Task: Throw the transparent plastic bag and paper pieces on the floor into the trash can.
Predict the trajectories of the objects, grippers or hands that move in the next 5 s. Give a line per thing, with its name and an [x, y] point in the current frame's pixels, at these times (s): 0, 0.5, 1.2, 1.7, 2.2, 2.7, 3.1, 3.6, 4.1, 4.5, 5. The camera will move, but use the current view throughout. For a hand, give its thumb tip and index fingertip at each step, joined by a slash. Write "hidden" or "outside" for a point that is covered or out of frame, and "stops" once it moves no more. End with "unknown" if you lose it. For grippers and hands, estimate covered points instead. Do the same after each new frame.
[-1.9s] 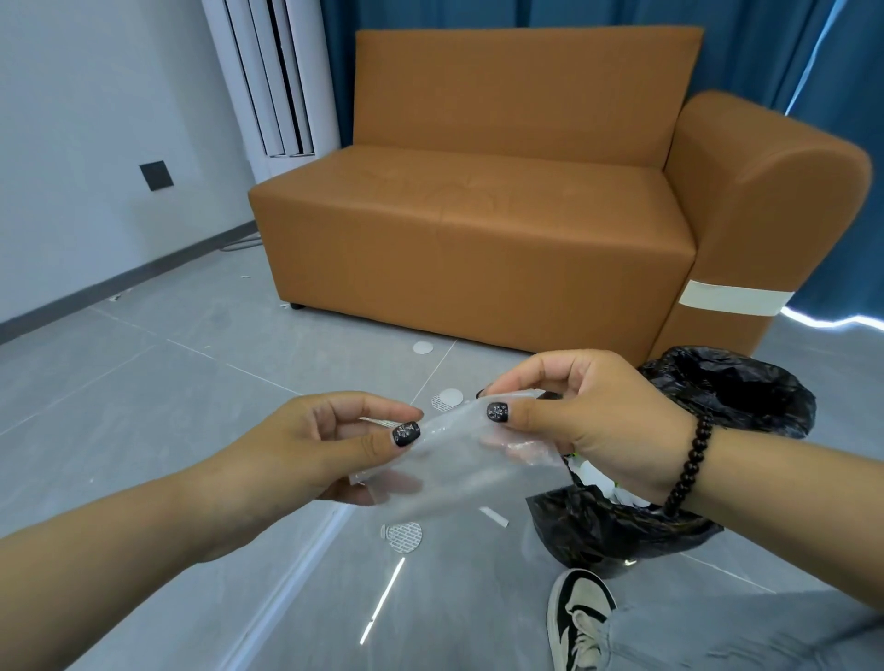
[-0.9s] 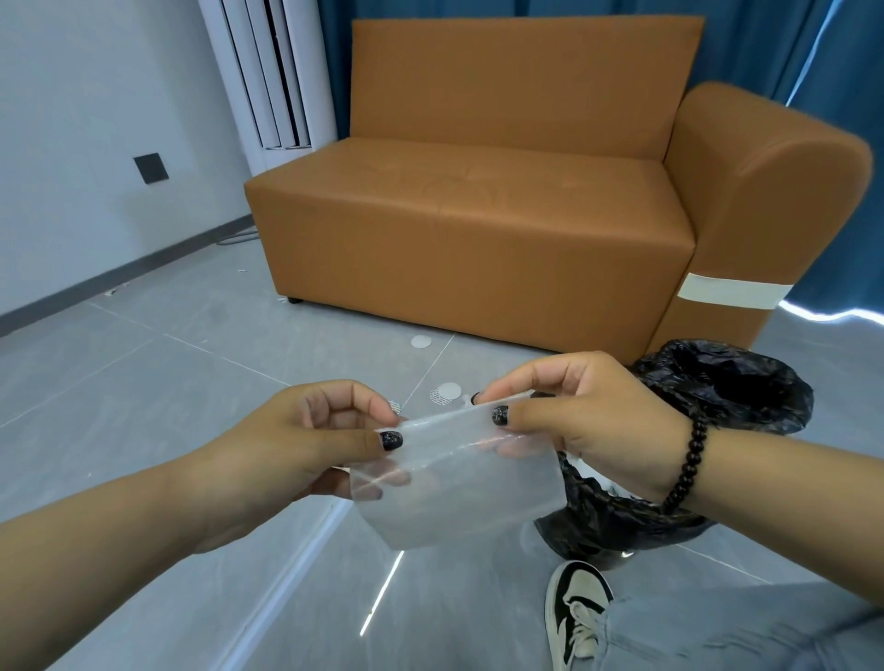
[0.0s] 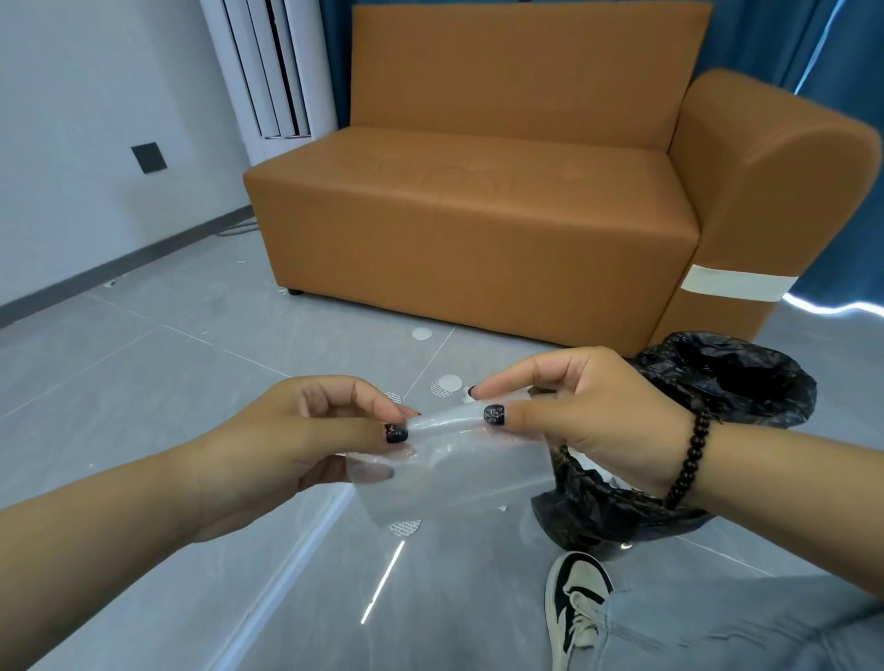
transparent plastic bag: [453, 461] [440, 453] [438, 442] [438, 429] [607, 390] [600, 409] [657, 497] stops
white printed plastic wrapper: hidden hidden hidden hidden hidden [379, 426] [379, 426] [379, 426] [389, 420] [408, 409] [395, 418]
left hand: [401, 449]/[405, 432] [394, 439]/[414, 423] [417, 436]/[409, 426] [407, 464]/[411, 435] [385, 475]/[411, 440] [390, 474]/[404, 455] [380, 480]/[389, 474] [358, 481]/[368, 468] [380, 467]/[376, 464] [371, 453]/[382, 440] [368, 470]/[366, 458]
right hand: [486, 419]/[475, 401] [493, 418]/[478, 409] [486, 421]/[481, 408] [487, 431]/[480, 415] [637, 376]/[607, 374] [600, 391]/[600, 389] [567, 411]/[563, 418] [515, 373]/[510, 375] [460, 431]/[451, 433] [452, 437]/[447, 418] [433, 430]/[429, 405]

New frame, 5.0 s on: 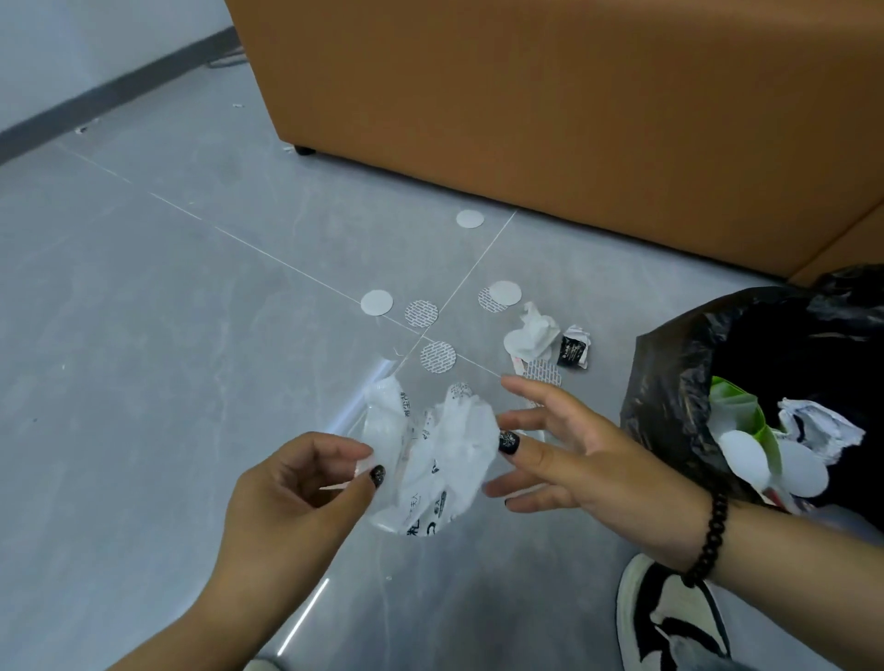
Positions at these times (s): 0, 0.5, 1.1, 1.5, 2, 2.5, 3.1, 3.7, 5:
white printed plastic wrapper: [428, 459] [424, 534] [428, 548] [445, 573] [458, 600] [453, 586] [463, 602] [454, 563] [772, 390]
left hand: [380, 473]/[375, 461] [407, 500]/[424, 478] [425, 522]/[440, 491] [434, 547]/[454, 523] [446, 537]/[464, 550] [433, 551]/[439, 532] [450, 575]/[465, 578] [461, 593]/[459, 560] [463, 603]/[476, 559]
right hand: [506, 452]/[492, 371] [486, 471]/[452, 413] [475, 522]/[460, 460] [475, 526]/[461, 490] [495, 539]/[457, 536] [494, 530]/[469, 519] [488, 544]/[470, 540] [490, 566]/[483, 538] [775, 403]/[800, 373]

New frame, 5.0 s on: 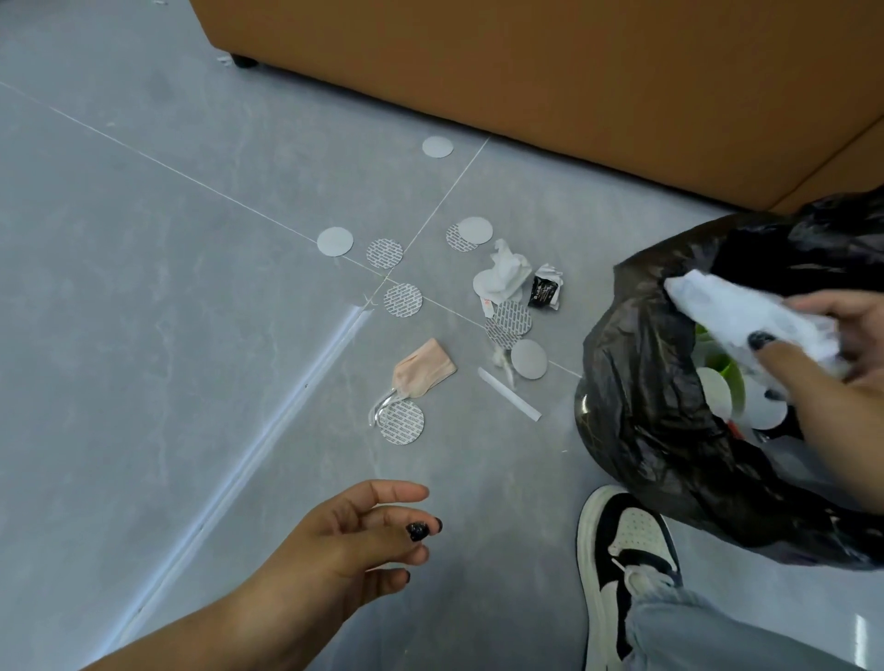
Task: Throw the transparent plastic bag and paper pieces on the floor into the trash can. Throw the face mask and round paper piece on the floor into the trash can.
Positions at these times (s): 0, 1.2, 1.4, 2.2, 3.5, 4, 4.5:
white printed plastic wrapper: [753, 322] [722, 357] stops
pink face mask: [423, 368] [423, 368] [423, 368] [423, 368] [475, 383] [453, 481] [496, 482]
printed round paper piece: [401, 422] [401, 422] [401, 422] [401, 422] [401, 422] [401, 422] [414, 442]
left hand: [419, 553]/[436, 506] [396, 495]/[406, 476] [382, 434]/[390, 423] [412, 464]/[432, 442] [402, 437]/[447, 427] [456, 523]/[500, 549] [412, 447]/[409, 411]
right hand: [754, 337]/[782, 305] [518, 429]/[516, 417] [515, 433]/[509, 419] [487, 447]/[474, 430] [437, 481]/[438, 426] [449, 489]/[442, 470] [497, 472]/[493, 463]

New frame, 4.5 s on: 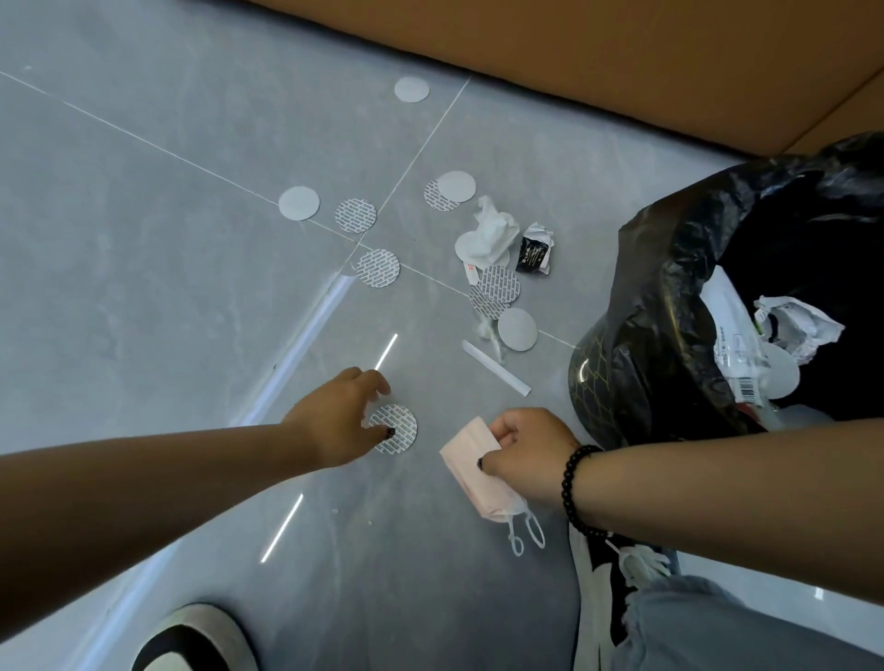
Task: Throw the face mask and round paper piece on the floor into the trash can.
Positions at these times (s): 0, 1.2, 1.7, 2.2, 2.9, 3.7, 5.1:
pink face mask: [482, 469] [502, 388] [785, 294] [816, 284] [827, 330] stops
printed round paper piece: [392, 427] [469, 392] [798, 270] outside hidden hidden hidden
bunch of round paper pieces: [501, 302] [501, 302] [501, 302] [501, 302] [515, 302] [489, 338] hidden
trash can with black liner: [739, 311] [739, 311] [739, 311] [842, 370] [792, 375] stops
left hand: [392, 431]/[388, 392] [445, 421]/[468, 383] [653, 293]/[633, 318] [708, 338]/[674, 367] [525, 326]/[513, 284] [478, 346]/[490, 338] unknown
right hand: [484, 457]/[479, 448] [510, 384]/[505, 363] [837, 284]/[844, 258] [875, 284]/[876, 281] [724, 280]/[703, 285] [735, 316]/[703, 319] unknown

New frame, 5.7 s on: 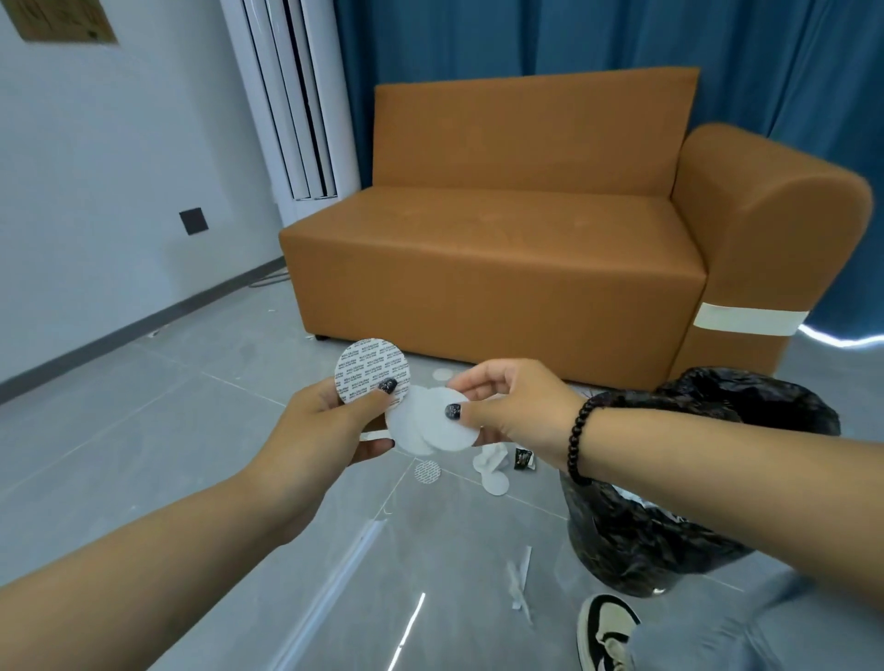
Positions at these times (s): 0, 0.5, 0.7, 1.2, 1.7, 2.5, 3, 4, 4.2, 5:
bunch of round paper pieces: [409, 404] [454, 454] [520, 414] hidden hidden hidden hidden hidden hidden hidden
thin white packaging strip: [524, 573] [524, 573] [524, 573] [524, 573] [524, 573] [539, 605] [508, 612] [485, 512] [535, 395] [600, 437]
trash can with black liner: [656, 509] [656, 509] [656, 509] [656, 509] [670, 477] [640, 461] [641, 464] [643, 465] [643, 466] [633, 465]
left hand: [387, 393]/[409, 379] [439, 464]/[443, 435] [448, 474]/[431, 441] [447, 522]/[455, 498] [514, 606]/[500, 586] [522, 604]/[522, 595] [523, 609]/[514, 616] [508, 507]/[513, 522] [546, 414]/[549, 422] [530, 392]/[533, 387]
right hand: [450, 414]/[446, 393] [452, 441]/[446, 424] [517, 400]/[514, 386] [645, 434]/[628, 427] [585, 492]/[565, 463] [586, 487]/[543, 459] [582, 487]/[545, 467] [574, 488]/[553, 477] [576, 491]/[553, 482] [575, 484]/[564, 487]

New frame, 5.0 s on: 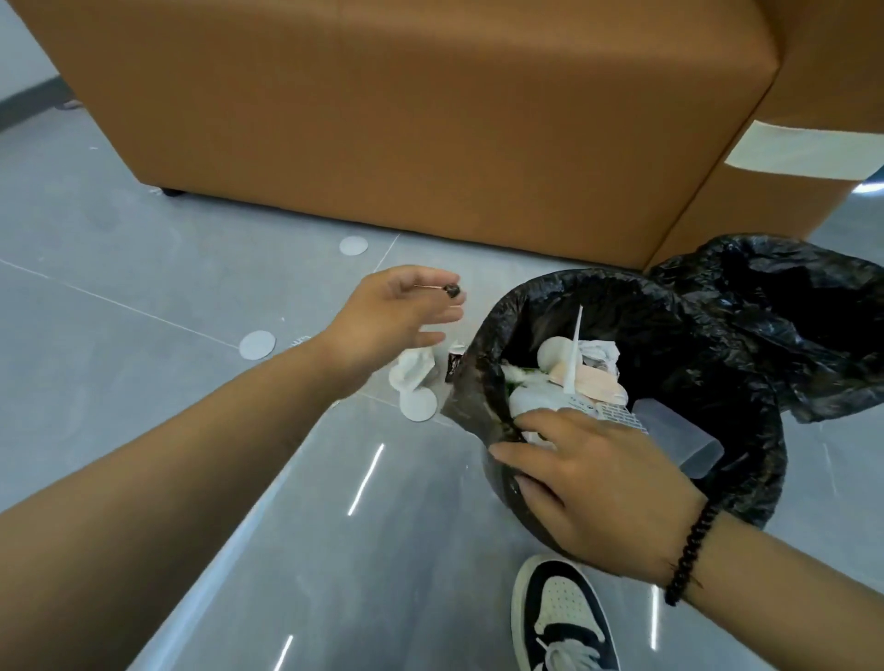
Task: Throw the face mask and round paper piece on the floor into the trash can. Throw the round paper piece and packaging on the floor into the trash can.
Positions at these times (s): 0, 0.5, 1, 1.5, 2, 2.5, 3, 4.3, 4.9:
trash can with black liner: [617, 408] [646, 455] stops
white round paper piece: [257, 344] [257, 344] [257, 344] [257, 344] [265, 335] [248, 345] [310, 358] [309, 429] [274, 380]
white round paper piece: [354, 245] [354, 245] [354, 245] [346, 245] [349, 286] [368, 290] [379, 330] [361, 412] [374, 276]
printed round paper piece: [305, 350] [305, 350] [305, 350] [305, 350] [305, 350] [305, 350] [306, 353] [330, 425] [334, 349]
printed round paper piece: [324, 393] [324, 393] [324, 393] [324, 393] [324, 393] [324, 393] [324, 393] [335, 450] [363, 379]
overlapping pair of round paper pieces: [386, 320] [386, 320] [386, 320] [386, 320] [386, 320] [386, 320] [374, 342] [348, 430] [352, 322]
left hand: [454, 300]/[460, 287] [293, 334]/[300, 326] [275, 347]/[271, 326] [276, 332]/[265, 322] [268, 342]/[263, 329] [261, 343]/[235, 347] [321, 358]/[298, 350] [324, 432]/[306, 430] [306, 360]/[286, 382]
right hand: [525, 479]/[504, 470] [413, 325]/[416, 319] [379, 265]/[379, 251] [337, 261]/[350, 237] [348, 292]/[345, 278] [354, 294]/[369, 281] [375, 337]/[388, 321] [348, 434]/[354, 420] [362, 338]/[385, 315]

